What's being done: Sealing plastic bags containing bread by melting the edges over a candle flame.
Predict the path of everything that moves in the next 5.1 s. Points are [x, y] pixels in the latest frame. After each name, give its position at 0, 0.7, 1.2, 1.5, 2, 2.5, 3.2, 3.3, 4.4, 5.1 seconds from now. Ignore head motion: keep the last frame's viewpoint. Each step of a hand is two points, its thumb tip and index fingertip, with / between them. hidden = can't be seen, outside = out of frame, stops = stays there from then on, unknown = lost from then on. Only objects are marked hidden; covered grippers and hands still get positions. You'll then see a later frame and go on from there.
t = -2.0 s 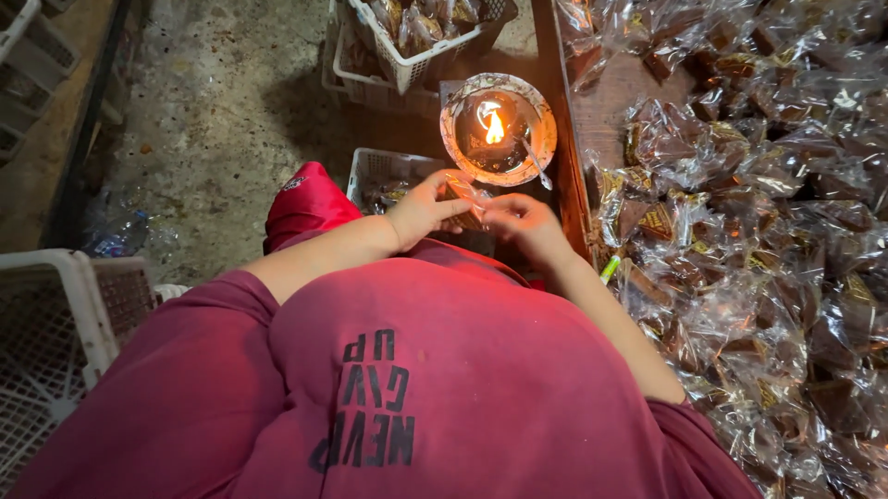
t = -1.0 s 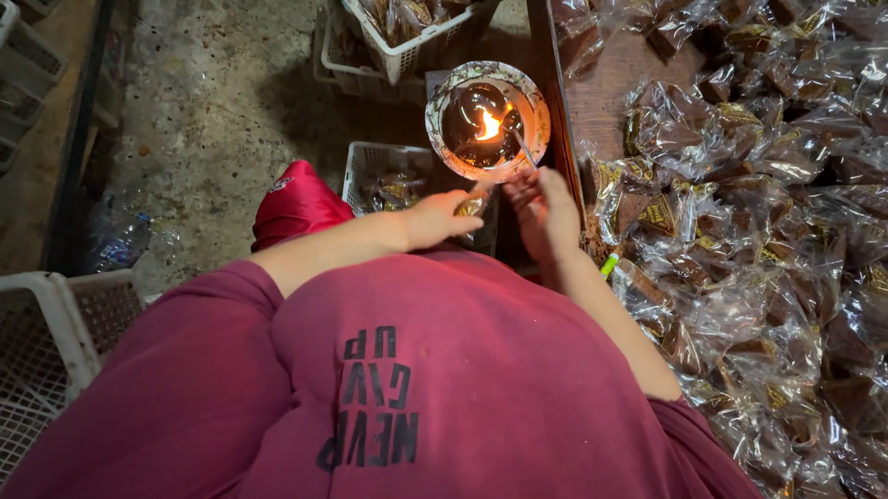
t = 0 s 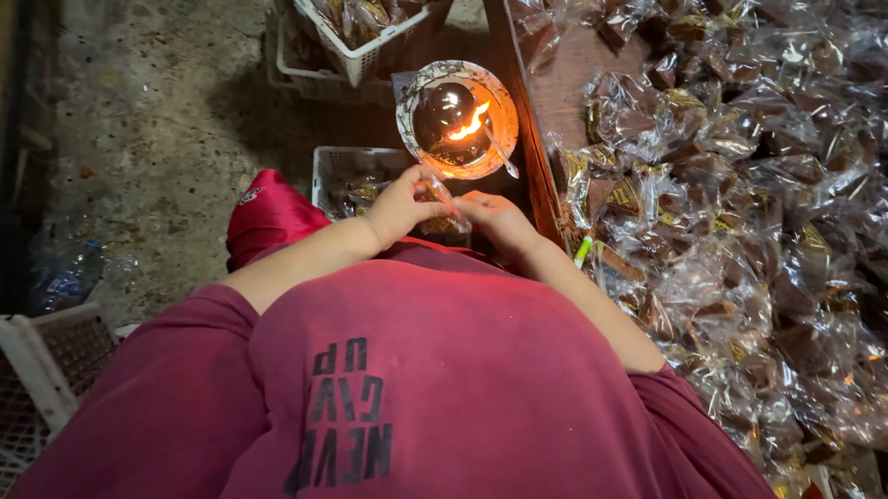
bread slice in clear plastic bag: [573, 175] [586, 150] [440, 192] [441, 223] [455, 200] [446, 201] [441, 208] [438, 206] [430, 209] hidden
left hand: [458, 212]/[449, 180] [430, 192]/[426, 180] [435, 193]/[434, 184] [436, 193]/[449, 200] [448, 212]/[444, 188] [439, 190]/[435, 194] [460, 243]/[454, 224] [455, 241]/[450, 221] [431, 192]/[442, 180] [429, 195]/[430, 183]
right hand: [448, 205]/[457, 224] [590, 139]/[599, 131] [487, 178]/[501, 149] [461, 220]/[465, 210] [452, 217]/[478, 156] [461, 196]/[472, 169] [480, 171]/[489, 183] [488, 163]/[484, 155] [475, 182]/[467, 199] [616, 165]/[646, 155]

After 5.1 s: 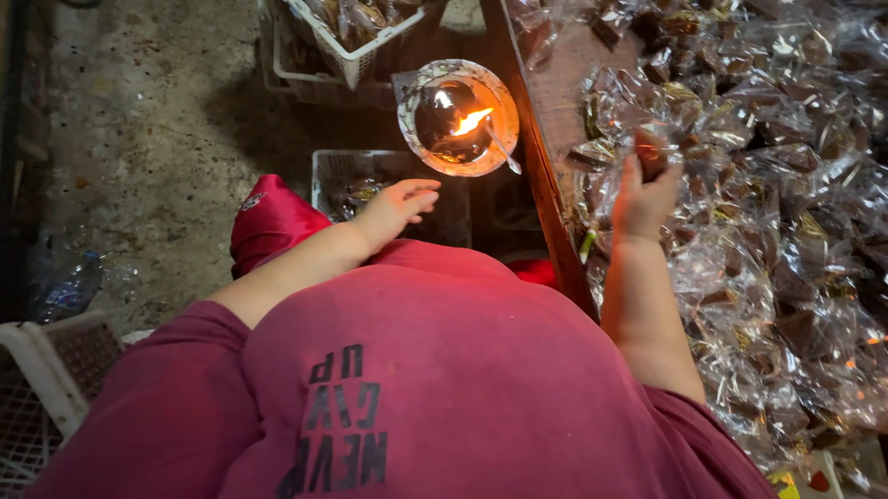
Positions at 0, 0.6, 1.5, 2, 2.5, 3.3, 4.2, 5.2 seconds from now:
bread slice in clear plastic bag: [649, 150] [455, 206] [448, 198] [455, 191] [401, 190] hidden hidden hidden
bread slice in clear plastic bag: hidden [599, 199] [599, 199] [599, 199] [599, 199] [461, 196] [434, 208] [457, 183]
left hand: [435, 196]/[435, 184] [449, 210]/[442, 195] [465, 230]/[460, 217] [442, 215]/[435, 228] [401, 179]/[389, 166] [466, 220]/[467, 187] [434, 194]/[425, 189] [437, 224]/[432, 205]
right hand: [618, 162]/[648, 151] [463, 202]/[484, 148] [449, 179]/[444, 179] [464, 156]/[468, 173] [498, 175]/[501, 175] [468, 202]/[484, 180] [461, 207]/[473, 212] [464, 152]/[467, 159]

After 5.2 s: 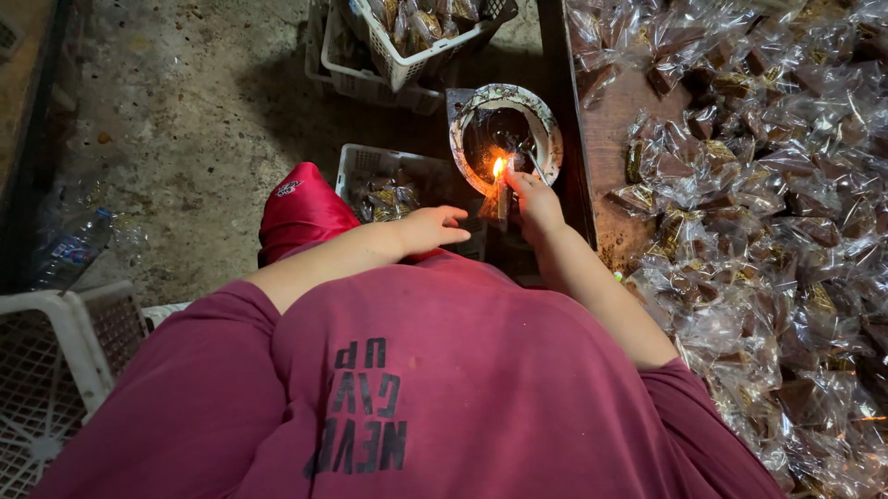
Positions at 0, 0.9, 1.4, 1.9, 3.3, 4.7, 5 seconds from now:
bread slice in clear plastic bag: [634, 198] [657, 198] [671, 198] [493, 227] [468, 232] [479, 211] [511, 200]
left hand: [468, 237]/[463, 216] [455, 204]/[446, 193] [477, 217]/[474, 204] [486, 234]/[486, 203] [485, 195]/[493, 196] [473, 180]/[485, 171] [458, 171]/[465, 163]
right hand: [508, 170]/[507, 177] [620, 204]/[628, 183] [681, 189]/[686, 189] [508, 218]/[513, 193] [463, 216]/[461, 217] [471, 216]/[473, 226] [517, 177]/[516, 186]

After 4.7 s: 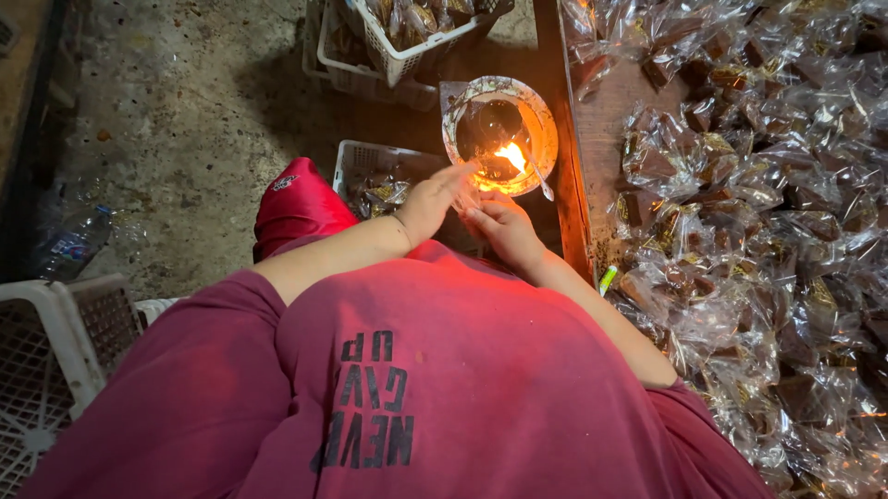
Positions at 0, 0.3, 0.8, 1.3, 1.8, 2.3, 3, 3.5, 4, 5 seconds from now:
bread slice in clear plastic bag: [470, 207] [504, 196] [482, 193] [438, 203] hidden hidden hidden hidden hidden hidden
bread slice in clear plastic bag: [637, 209] [637, 209] [637, 209] [645, 202] [654, 194] [582, 175] [467, 213] [457, 218] [485, 229] [461, 224]
left hand: [464, 176]/[477, 167] [450, 167]/[458, 159] [465, 203]/[467, 205] [442, 194]/[425, 184] [452, 207]/[448, 202] [485, 211]/[485, 188] [470, 207]/[461, 169] [467, 188]/[481, 190] [478, 213]/[473, 212] [468, 184]/[470, 189]
right hand: [463, 212]/[466, 222] [510, 173]/[509, 182] [493, 192]/[495, 205] [609, 185]/[618, 182] [629, 207]/[660, 195] [598, 190]/[610, 178] [504, 205]/[504, 201] [483, 221]/[477, 220] [496, 203]/[496, 185] [452, 215]/[459, 222]

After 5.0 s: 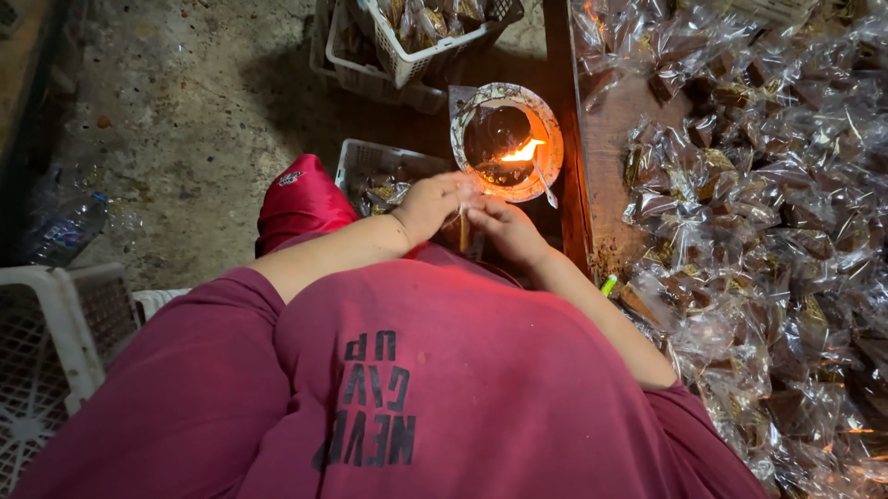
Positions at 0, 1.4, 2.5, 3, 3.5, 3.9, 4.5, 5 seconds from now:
bread slice in clear plastic bag: hidden hidden [596, 190] [485, 220] [492, 219] [488, 222] [495, 198] [483, 187]
left hand: [475, 186]/[476, 191] [456, 205]/[442, 181] [495, 218]/[491, 174] [472, 182]/[497, 193] [481, 207]/[472, 204] [495, 247]/[498, 201] [482, 209]/[468, 195] [471, 197]/[468, 171]
right hand: [458, 216]/[464, 223] [714, 220]/[762, 225] [586, 187]/[590, 186] [513, 209]/[519, 203] [520, 199]/[517, 185] [504, 201]/[506, 212] [510, 166]/[508, 176] [491, 211]/[499, 222]

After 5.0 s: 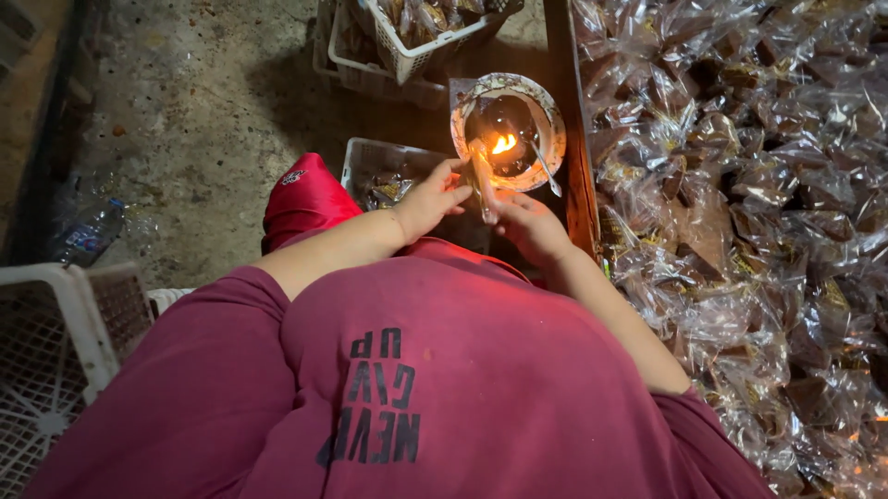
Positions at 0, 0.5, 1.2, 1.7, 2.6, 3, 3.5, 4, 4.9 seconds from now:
bread slice in clear plastic bag: hidden [630, 177] [490, 186] [470, 205] [492, 191] [485, 197] [456, 210] hidden hidden
bread slice in clear plastic bag: hidden hidden hidden hidden hidden hidden hidden [666, 183] [493, 200]
left hand: [469, 188]/[465, 162] [460, 190]/[435, 173] [486, 202]/[480, 171] [483, 196]/[476, 186] [476, 207]/[464, 192] [477, 204]/[469, 225] [460, 192]/[456, 178] [477, 202]/[474, 192] [484, 208]/[480, 179]
right hand: [488, 201]/[496, 211] [613, 185]/[644, 167] [550, 183]/[554, 185] [495, 216]/[496, 210] [503, 163]/[501, 174] [499, 178]/[499, 188] [566, 184]/[566, 182] [647, 186]/[669, 181] [516, 208]/[549, 161]

